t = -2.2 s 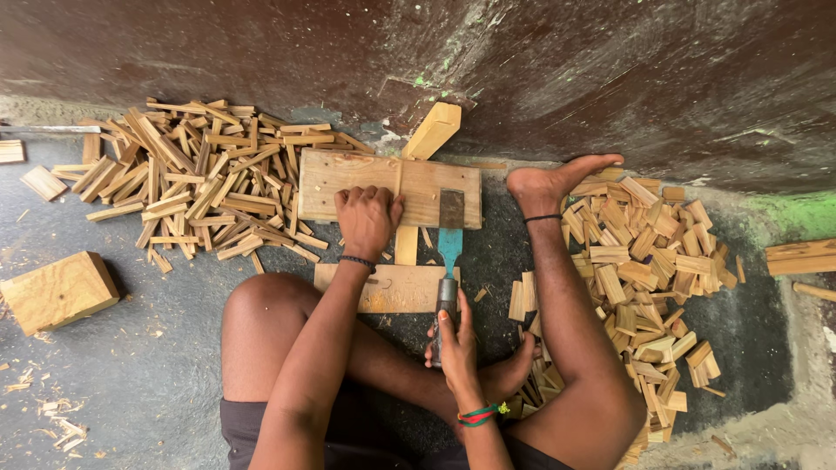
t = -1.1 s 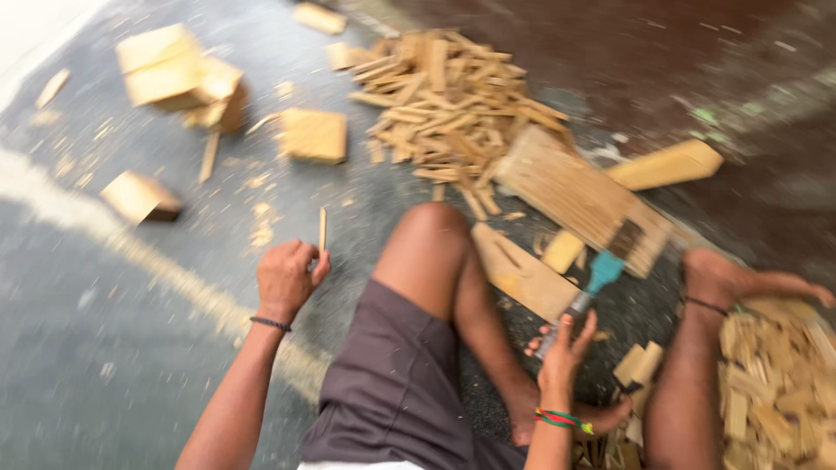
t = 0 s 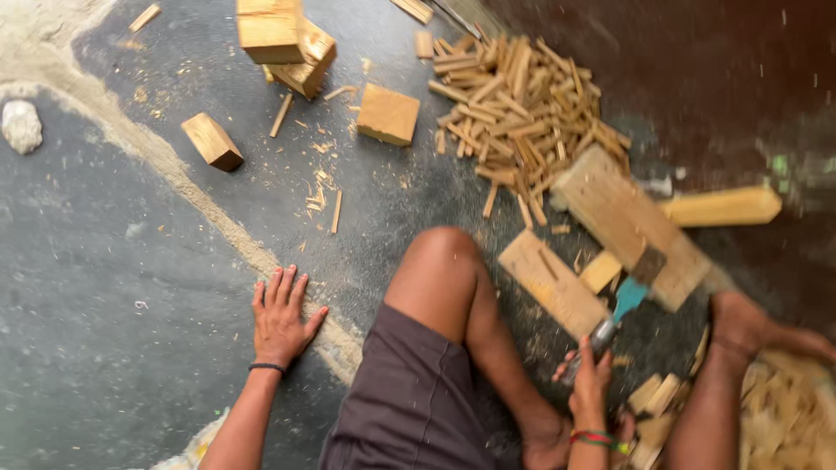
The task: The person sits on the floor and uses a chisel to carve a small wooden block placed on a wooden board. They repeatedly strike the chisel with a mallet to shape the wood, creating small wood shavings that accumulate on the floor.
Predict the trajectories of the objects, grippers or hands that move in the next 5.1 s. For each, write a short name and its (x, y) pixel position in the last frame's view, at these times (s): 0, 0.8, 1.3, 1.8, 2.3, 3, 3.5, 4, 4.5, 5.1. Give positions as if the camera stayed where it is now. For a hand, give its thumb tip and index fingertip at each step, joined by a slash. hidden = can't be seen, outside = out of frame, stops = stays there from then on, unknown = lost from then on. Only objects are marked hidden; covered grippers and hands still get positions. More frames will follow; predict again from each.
wide chisel with teal blade: (614, 319) (597, 299) (595, 309) stops
small tan wooden stick: hidden hidden hidden hidden hidden hidden (611, 185) (622, 202) (632, 217) (635, 213)
left hand: (322, 307)/(301, 273) (358, 272)/(350, 259) (502, 161)/(507, 143) (527, 116)/(519, 119) (521, 126)/(519, 106) (548, 120)/(530, 121) (618, 190)/(605, 183) (640, 220)/(627, 214) (638, 220)/(623, 212) (621, 222)/(629, 200)
right hand: (588, 341)/(592, 343) (572, 338)/(570, 338) (576, 335)/(573, 336) (570, 338)/(570, 338) (566, 335)/(563, 339) (558, 331)/(557, 336) (561, 332)/(561, 334) (563, 329)/(563, 333) (564, 332)/(564, 335) (567, 332)/(573, 333)

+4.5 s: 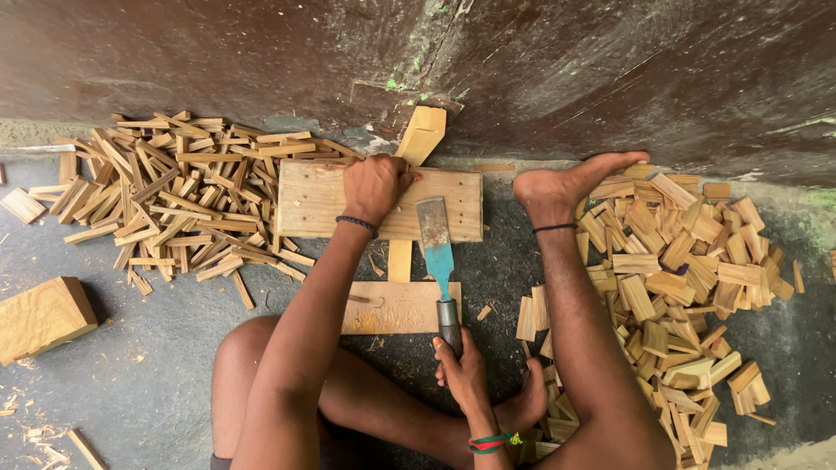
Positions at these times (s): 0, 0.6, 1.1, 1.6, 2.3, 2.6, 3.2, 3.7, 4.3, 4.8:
wide chisel with teal blade: (444, 290) (444, 291) (441, 291) (428, 293) (428, 296) (430, 295) (431, 296) (430, 295) (422, 286) (423, 265)
left hand: (417, 175)/(399, 177) (398, 198)/(388, 169) (402, 195)/(386, 170) (465, 265)/(458, 221) (472, 282)/(456, 266) (473, 282)/(457, 265) (473, 283)/(461, 263) (473, 281)/(463, 259) (465, 266)/(446, 256) (469, 233)/(452, 226)
right hand: (436, 338)/(441, 334) (434, 346)/(446, 329) (436, 348)/(457, 315) (425, 350)/(446, 315) (428, 349)/(446, 315) (429, 350)/(447, 316) (430, 349)/(447, 318) (429, 347)/(445, 314) (414, 335)/(438, 304) (409, 315)/(435, 283)

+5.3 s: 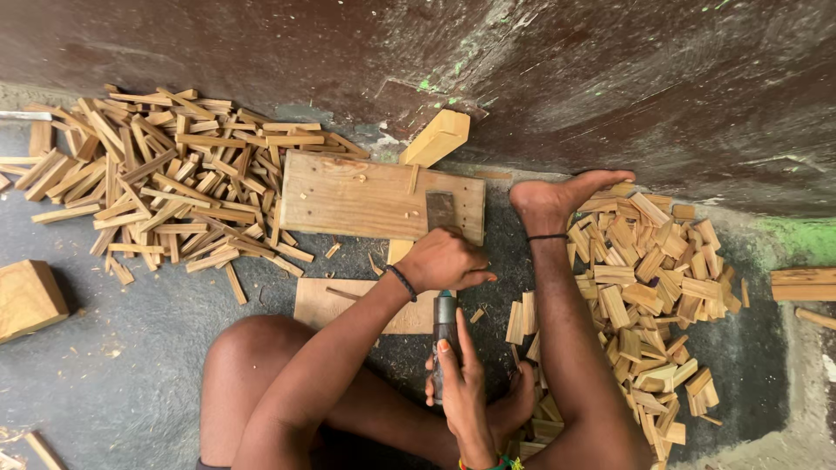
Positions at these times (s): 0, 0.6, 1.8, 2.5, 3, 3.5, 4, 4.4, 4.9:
wide chisel with teal blade: (444, 294) (436, 293) (423, 264) (434, 277) (436, 292) (433, 280) (433, 273) (425, 262) (426, 267)
left hand: (491, 279)/(467, 270) (480, 274)/(454, 269) (472, 248)/(447, 237) (487, 269)/(464, 254) (483, 276)/(463, 270) (477, 264)/(453, 254) (480, 257)/(455, 247) (476, 247)/(448, 234) (470, 250)/(456, 238)
right hand: (439, 343)/(458, 309) (436, 346)/(452, 311) (407, 317)/(435, 282) (430, 318)/(446, 288) (435, 344)/(453, 308) (429, 330)/(449, 296) (424, 322)/(448, 286) (411, 312)/(440, 277) (416, 305)/(438, 273)

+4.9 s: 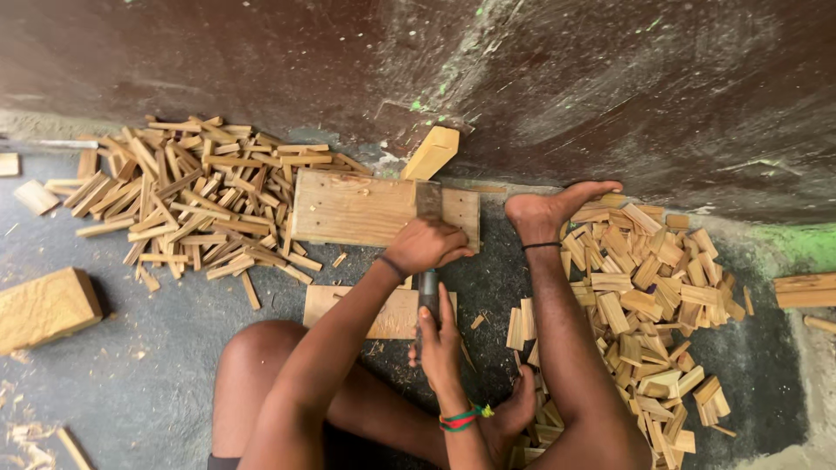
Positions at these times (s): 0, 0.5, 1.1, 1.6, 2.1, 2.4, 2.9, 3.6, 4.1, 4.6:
wide chisel with teal blade: (428, 273) (446, 297) (448, 294) (449, 295) (447, 293) (439, 299) (434, 297) (430, 285) (427, 263) (443, 279)
left hand: (468, 256)/(456, 246) (410, 220)/(409, 191) (410, 209)/(403, 192) (414, 207)/(414, 192) (440, 226)/(424, 177) (487, 286)/(483, 262) (478, 281)/(456, 275) (474, 269)/(449, 262) (473, 250)/(449, 242) (470, 257)/(462, 236)
right hand: (419, 307)/(440, 280) (439, 342)/(461, 316) (436, 345)/(459, 319) (432, 345)/(456, 318) (440, 343)/(463, 317) (435, 344)/(452, 314) (434, 344)/(450, 314) (420, 332)/(442, 302) (409, 312)/(435, 284) (439, 315)/(457, 293)

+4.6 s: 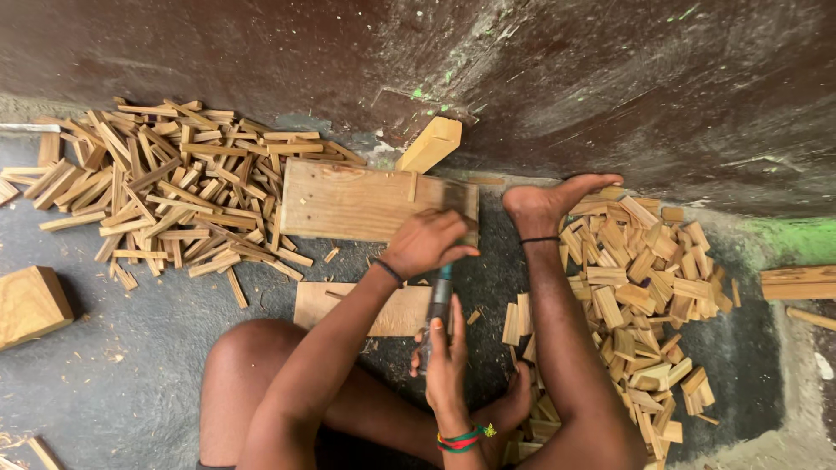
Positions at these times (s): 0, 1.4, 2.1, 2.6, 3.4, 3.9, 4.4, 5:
wide chisel with teal blade: (444, 277) (449, 297) (437, 297) (434, 295) (420, 271) (412, 259) (438, 296) (432, 292)
left hand: (474, 255)/(465, 232) (414, 200)/(401, 186) (493, 293)/(481, 269) (488, 285)/(465, 270) (474, 259)/(440, 249) (471, 254)/(447, 235) (491, 289)/(464, 279) (480, 275)/(454, 272)
right hand: (441, 315)/(459, 291) (444, 348)/(464, 320) (438, 346)/(453, 314) (437, 344)/(451, 312) (401, 320)/(426, 286) (405, 307)/(430, 279) (434, 333)/(450, 303) (436, 335)/(449, 303)

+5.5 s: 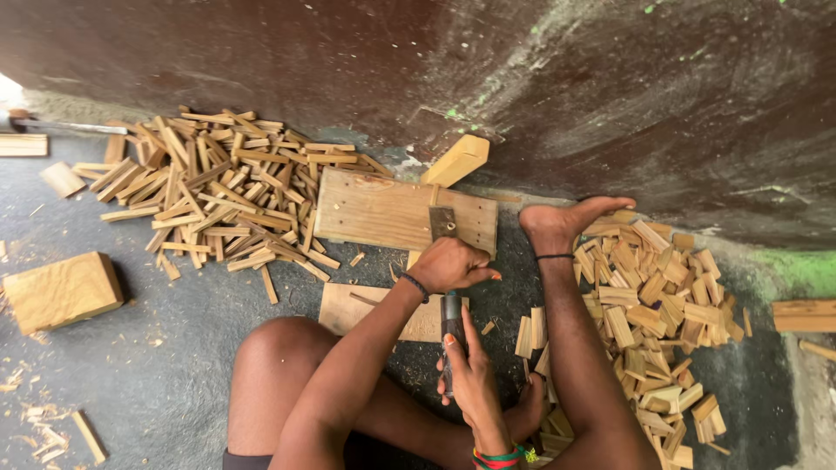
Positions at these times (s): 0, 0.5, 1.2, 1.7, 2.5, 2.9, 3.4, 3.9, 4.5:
wide chisel with teal blade: (451, 295) (443, 288) (437, 278) (481, 298) (474, 307) (475, 306) (465, 302) (450, 300) (447, 294)
left hand: (495, 275)/(473, 272) (492, 271)/(465, 266) (483, 262)/(463, 256) (446, 231)/(443, 200) (444, 226)/(438, 203) (437, 212)/(428, 199) (492, 266)/(485, 222) (501, 286)/(485, 270) (494, 282)/(467, 272)
right hand: (448, 337)/(464, 307) (434, 331)/(456, 300) (434, 309)/(451, 285) (470, 344)/(485, 321) (462, 353)/(479, 330) (468, 356)/(484, 332) (457, 353)/(475, 328) (447, 344)/(460, 317) (435, 330)/(453, 306)

